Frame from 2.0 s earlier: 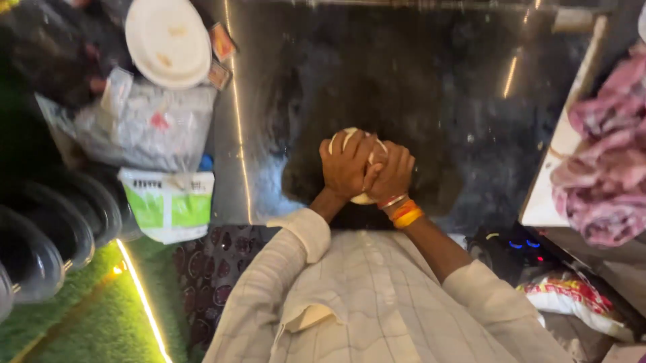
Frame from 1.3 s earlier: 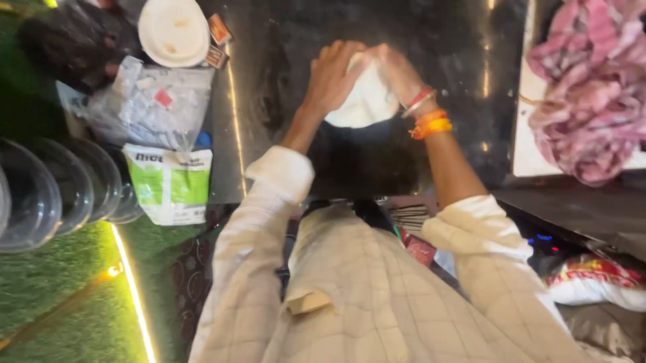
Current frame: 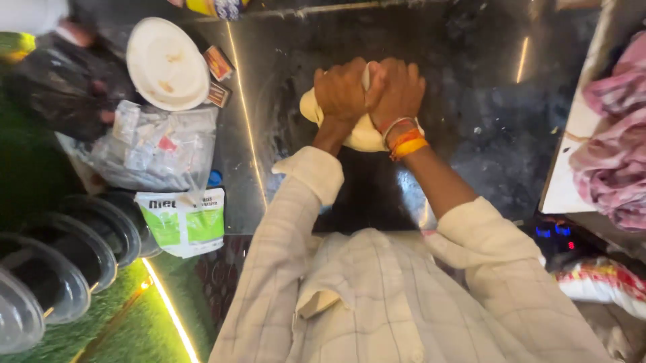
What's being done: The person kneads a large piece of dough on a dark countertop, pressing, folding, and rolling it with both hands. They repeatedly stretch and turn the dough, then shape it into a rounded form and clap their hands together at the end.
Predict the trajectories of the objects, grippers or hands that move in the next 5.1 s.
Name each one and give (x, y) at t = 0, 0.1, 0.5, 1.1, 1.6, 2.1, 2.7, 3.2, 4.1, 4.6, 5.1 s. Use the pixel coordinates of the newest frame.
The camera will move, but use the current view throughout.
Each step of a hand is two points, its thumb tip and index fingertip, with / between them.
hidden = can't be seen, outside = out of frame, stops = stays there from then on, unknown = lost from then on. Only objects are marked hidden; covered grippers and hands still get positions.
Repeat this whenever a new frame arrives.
pale piece of dough: (361, 111) (361, 113) (357, 199) (362, 154) (361, 127) (370, 195) (378, 115) (374, 178) (381, 100) (377, 204) (377, 172)
left hand: (380, 67)/(364, 77) (384, 67)/(368, 75) (371, 204)/(365, 200) (367, 132)/(354, 126) (358, 91)/(346, 103) (382, 204)/(357, 177) (400, 89)/(375, 89) (384, 220)/(374, 199) (395, 51)/(378, 63) (378, 260)/(369, 220) (405, 201)/(390, 149)
right hand: (373, 69)/(381, 73) (378, 65)/(385, 68) (369, 185)/(385, 189) (360, 137)/(368, 125) (376, 94)/(380, 90) (369, 193)/(376, 172) (378, 93)/(385, 84) (388, 197)/(391, 183) (388, 55)/(396, 60) (391, 230)/(395, 221) (380, 175)/(385, 161)

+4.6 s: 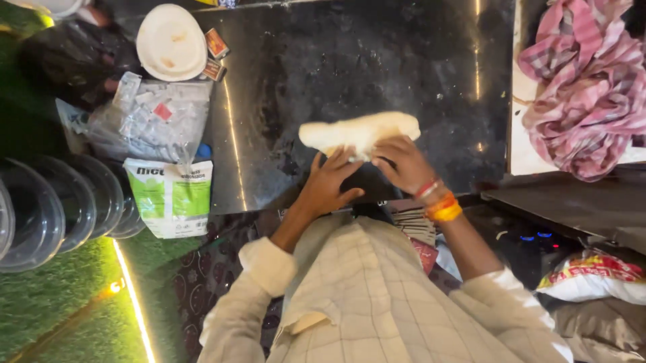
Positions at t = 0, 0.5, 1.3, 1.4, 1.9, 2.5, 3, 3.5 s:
pale piece of dough: (360, 134) (360, 109) (361, 57) (359, 79) (365, 114) (354, 43) (355, 86) (350, 113)
left hand: (363, 191)/(353, 148) (386, 125)/(371, 84) (392, 35)/outside (385, 86)/(353, 39) (359, 113)/(335, 76) outside (389, 72)/(356, 22) (358, 108)/(348, 82)
right hand: (374, 164)/(377, 154) (363, 116)/(367, 106) (365, 27)/outside (361, 69)/(371, 42) (386, 105)/(396, 81) (365, 1)/outside (365, 67)/(375, 26) (350, 110)/(357, 101)

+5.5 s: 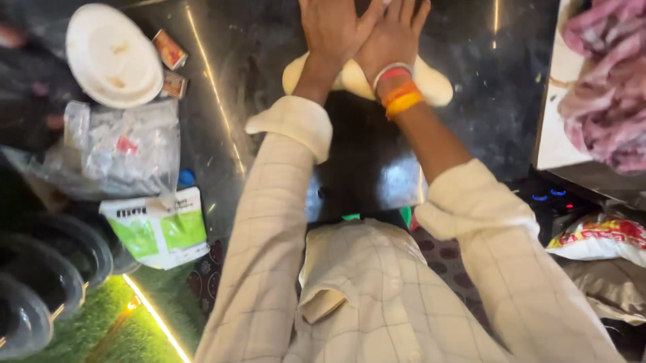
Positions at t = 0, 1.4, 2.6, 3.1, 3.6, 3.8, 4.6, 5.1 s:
pale piece of dough: (365, 79) (359, 119) (368, 135) (353, 75) (374, 132) (379, 140) (371, 166) (361, 140)
left hand: (388, 2)/outside (387, 108)/(346, 53) (386, 132)/(343, 88) (370, 9)/(342, 4) (401, 165)/(371, 119) (361, 127)/(351, 105) (379, 179)/(360, 162) (376, 157)/(345, 125)
right hand: (358, 24)/outside (356, 91)/(362, 58) (358, 114)/(367, 81) (356, 10)/outside (381, 149)/(377, 117) (404, 134)/(406, 108) (372, 132)/(372, 130) (363, 70)/(378, 34)

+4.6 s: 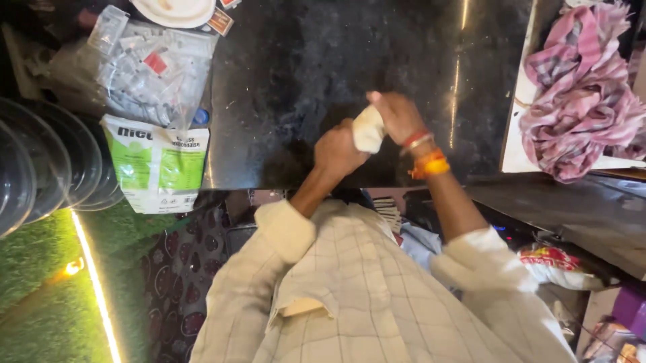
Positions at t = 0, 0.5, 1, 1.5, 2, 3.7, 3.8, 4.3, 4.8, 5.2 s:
pale piece of dough: (365, 131) (360, 100) (368, 98) (346, 114) (359, 85) (344, 109) (348, 109) (364, 20) (348, 55) (347, 79)
left hand: (370, 146)/(355, 126) (370, 129)/(352, 86) (368, 129)/(347, 86) (362, 134)/(343, 93) (364, 114)/(339, 76) (397, 81)/(390, 37) (369, 104)/(362, 65) outside outside (375, 85)/(357, 41)
right hand: (379, 94)/(376, 98) (378, 51)/(401, 23) (385, 14)/(407, 7) (367, 80)/(396, 56) (377, 25)/(401, 15) (428, 120)/(423, 111) (422, 122)/(419, 112) (413, 85)/(410, 81) (421, 100)/(420, 94) (406, 103)/(403, 98)

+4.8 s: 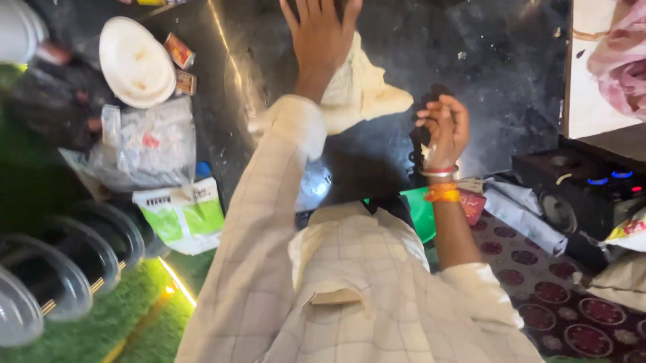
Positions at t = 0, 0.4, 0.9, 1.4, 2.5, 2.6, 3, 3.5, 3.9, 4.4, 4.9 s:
pale piece of dough: (343, 96) (345, 140) (358, 121) (372, 100) (378, 6) (378, 1) (398, 81) (380, 82) (385, 110) (377, 76) (375, 58)
left hand: (354, 9)/(332, 1) (382, 125)/(342, 94) unknown
right hand: (449, 106)/(446, 96) (430, 119)/(425, 110) (443, 93)/(438, 87) (452, 107)/(447, 98) (449, 83)/(444, 76) (460, 78)/(453, 71) (503, 21)/(502, 11) (376, 68)/(396, 29) (390, 61)/(393, 50) (367, 86)/(386, 54) (368, 69)/(384, 42)

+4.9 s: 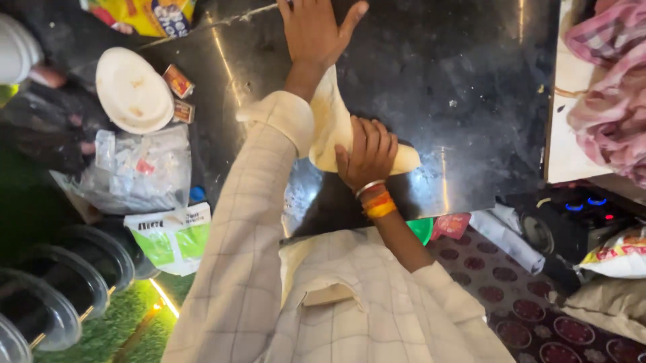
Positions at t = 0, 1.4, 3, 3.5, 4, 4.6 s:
pale piece of dough: (343, 136) (365, 143) (358, 167) (352, 172) (389, 128) (362, 176)
right hand: (336, 144)/(355, 117) (365, 138)/(382, 116) (356, 171)/(374, 147) (412, 168)/(413, 152) (427, 148)/(433, 131) (453, 176)/(452, 161)

